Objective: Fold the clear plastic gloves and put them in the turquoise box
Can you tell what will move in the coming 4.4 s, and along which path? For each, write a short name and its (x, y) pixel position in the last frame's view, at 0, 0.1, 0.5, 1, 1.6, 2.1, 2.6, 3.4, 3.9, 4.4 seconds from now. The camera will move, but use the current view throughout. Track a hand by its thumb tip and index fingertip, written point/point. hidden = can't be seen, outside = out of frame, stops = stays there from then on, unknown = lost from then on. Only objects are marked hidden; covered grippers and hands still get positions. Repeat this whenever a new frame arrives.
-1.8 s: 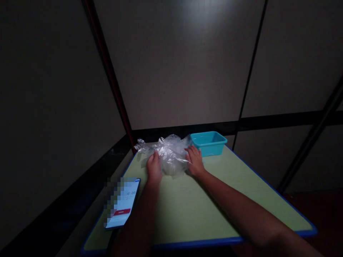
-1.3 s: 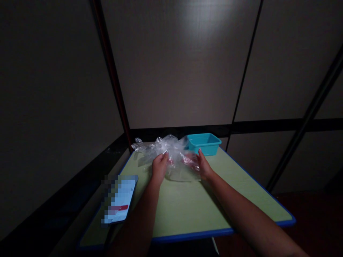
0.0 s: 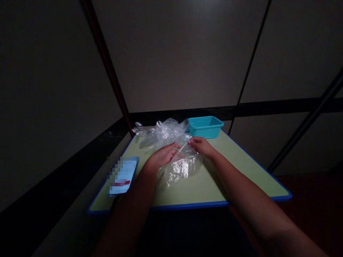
clear plastic glove: (181, 164) (179, 163) (176, 156) (180, 162) (181, 160) (181, 157) (183, 160) (179, 157) (178, 156) (179, 165)
left hand: (177, 143)/(180, 149) (181, 148)/(181, 150) (175, 143)/(173, 145) (177, 150)/(178, 148) (176, 148)/(176, 151) (174, 148)/(170, 148) (178, 146)/(173, 148) (171, 143)/(167, 145) (162, 136)/(162, 140) (180, 148)/(179, 147)
right hand: (187, 142)/(190, 145) (186, 143)/(189, 146) (188, 140)/(190, 144) (189, 139)/(191, 143) (190, 141)/(193, 145) (190, 138)/(195, 144) (190, 140)/(194, 144) (192, 138)/(194, 143) (193, 137)/(194, 142) (186, 139)/(188, 143)

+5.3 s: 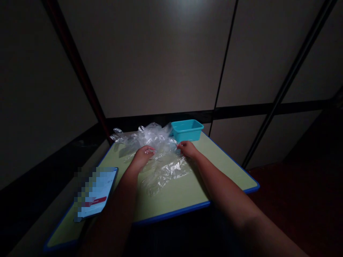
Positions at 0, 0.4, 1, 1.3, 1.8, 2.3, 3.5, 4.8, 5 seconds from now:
clear plastic glove: (166, 167) (163, 169) (164, 169) (168, 168) (173, 172) (169, 172) (156, 164) (154, 162) (154, 162)
left hand: (156, 152)/(154, 150) (154, 148)/(152, 149) (156, 147)/(155, 145) (174, 160)/(173, 151) (176, 177)/(173, 159) (167, 155)/(166, 146) (144, 144)/(144, 146) (136, 144)/(137, 146) (132, 145)/(133, 146)
right hand: (175, 145)/(178, 149) (174, 149)/(178, 151) (173, 147)/(176, 150) (175, 146)/(177, 150) (180, 148)/(181, 150) (170, 143)/(171, 147) (168, 151)/(168, 150) (169, 159)/(170, 160) (169, 163)/(170, 162)

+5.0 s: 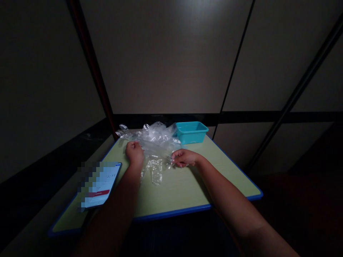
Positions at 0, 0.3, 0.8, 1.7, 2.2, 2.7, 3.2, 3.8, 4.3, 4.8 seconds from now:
clear plastic glove: (156, 160) (160, 165) (161, 177) (169, 171) (171, 178) (171, 176) (173, 181) (176, 185) (175, 185) (174, 182)
left hand: (136, 142)/(137, 143) (147, 144)/(148, 146) (167, 151)/(164, 151) (163, 149)/(160, 153) (168, 159)/(165, 161) (165, 153)/(165, 148) (184, 182)/(185, 165) (188, 178)/(184, 159) (186, 174)/(180, 158) (172, 163)/(167, 153)
right hand: (172, 162)/(173, 162) (172, 154)/(172, 164) (173, 145)/(172, 150) (178, 147)/(184, 150) (180, 151)/(187, 155) (184, 149)/(189, 153) (172, 150)/(176, 155) (179, 152)/(181, 162) (181, 151)/(180, 161) (181, 150)/(181, 159)

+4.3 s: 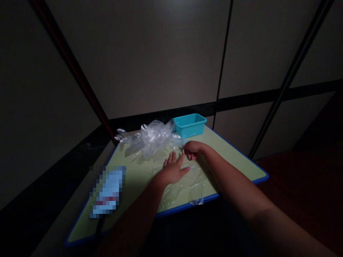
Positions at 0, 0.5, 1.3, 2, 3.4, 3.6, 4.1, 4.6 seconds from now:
clear plastic glove: (181, 180) (181, 177) (184, 175) (181, 170) (181, 172) (181, 170) (187, 171) (187, 169)
left hand: (190, 167)/(183, 153) (175, 159)/(168, 150) (189, 166)/(182, 154) (179, 157)/(170, 148) (190, 178)/(181, 154) (186, 170)/(177, 151) (187, 168)/(182, 154) (194, 155)/(186, 143)
right hand: (183, 146)/(183, 156) (183, 145)/(183, 154) (180, 143)/(182, 152) (184, 137)/(185, 143) (186, 165)/(180, 152) (184, 166)/(179, 153) (184, 161)/(182, 151) (187, 157)/(183, 149)

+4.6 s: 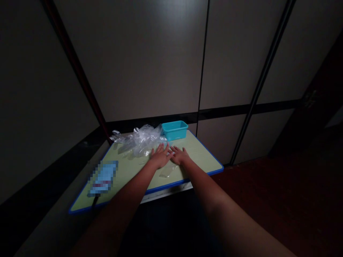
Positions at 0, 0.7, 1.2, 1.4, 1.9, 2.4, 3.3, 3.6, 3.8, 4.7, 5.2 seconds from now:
left hand: (173, 153)/(169, 144) (173, 169)/(169, 156) (157, 179)/(155, 165) (153, 172)/(153, 165) (171, 159)/(167, 153) (160, 153)/(161, 149) (151, 145)/(150, 146) (137, 141)/(140, 145) (136, 141)/(139, 146) (132, 139)/(140, 147) (164, 156)/(162, 151)
right hand: (169, 155)/(167, 149) (168, 154)/(167, 149) (169, 154)/(171, 149) (172, 152)/(174, 147) (171, 158)/(171, 152) (167, 148)/(167, 146) (180, 146)/(179, 144) (179, 140)/(181, 139) (181, 138)/(182, 140) (178, 139)/(179, 143) (176, 143)/(179, 146)

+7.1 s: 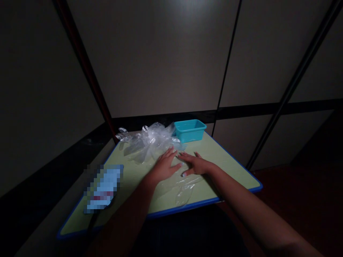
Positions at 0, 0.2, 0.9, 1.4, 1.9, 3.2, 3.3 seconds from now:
left hand: (181, 165)/(176, 152) (188, 177)/(183, 158) (185, 172)/(175, 152) (183, 178)/(173, 155) (180, 167)/(170, 150) (176, 166)/(168, 154) (178, 168)/(171, 154)
right hand: (183, 176)/(177, 156) (182, 175)/(178, 156) (183, 170)/(180, 150) (183, 162)/(180, 150) stops

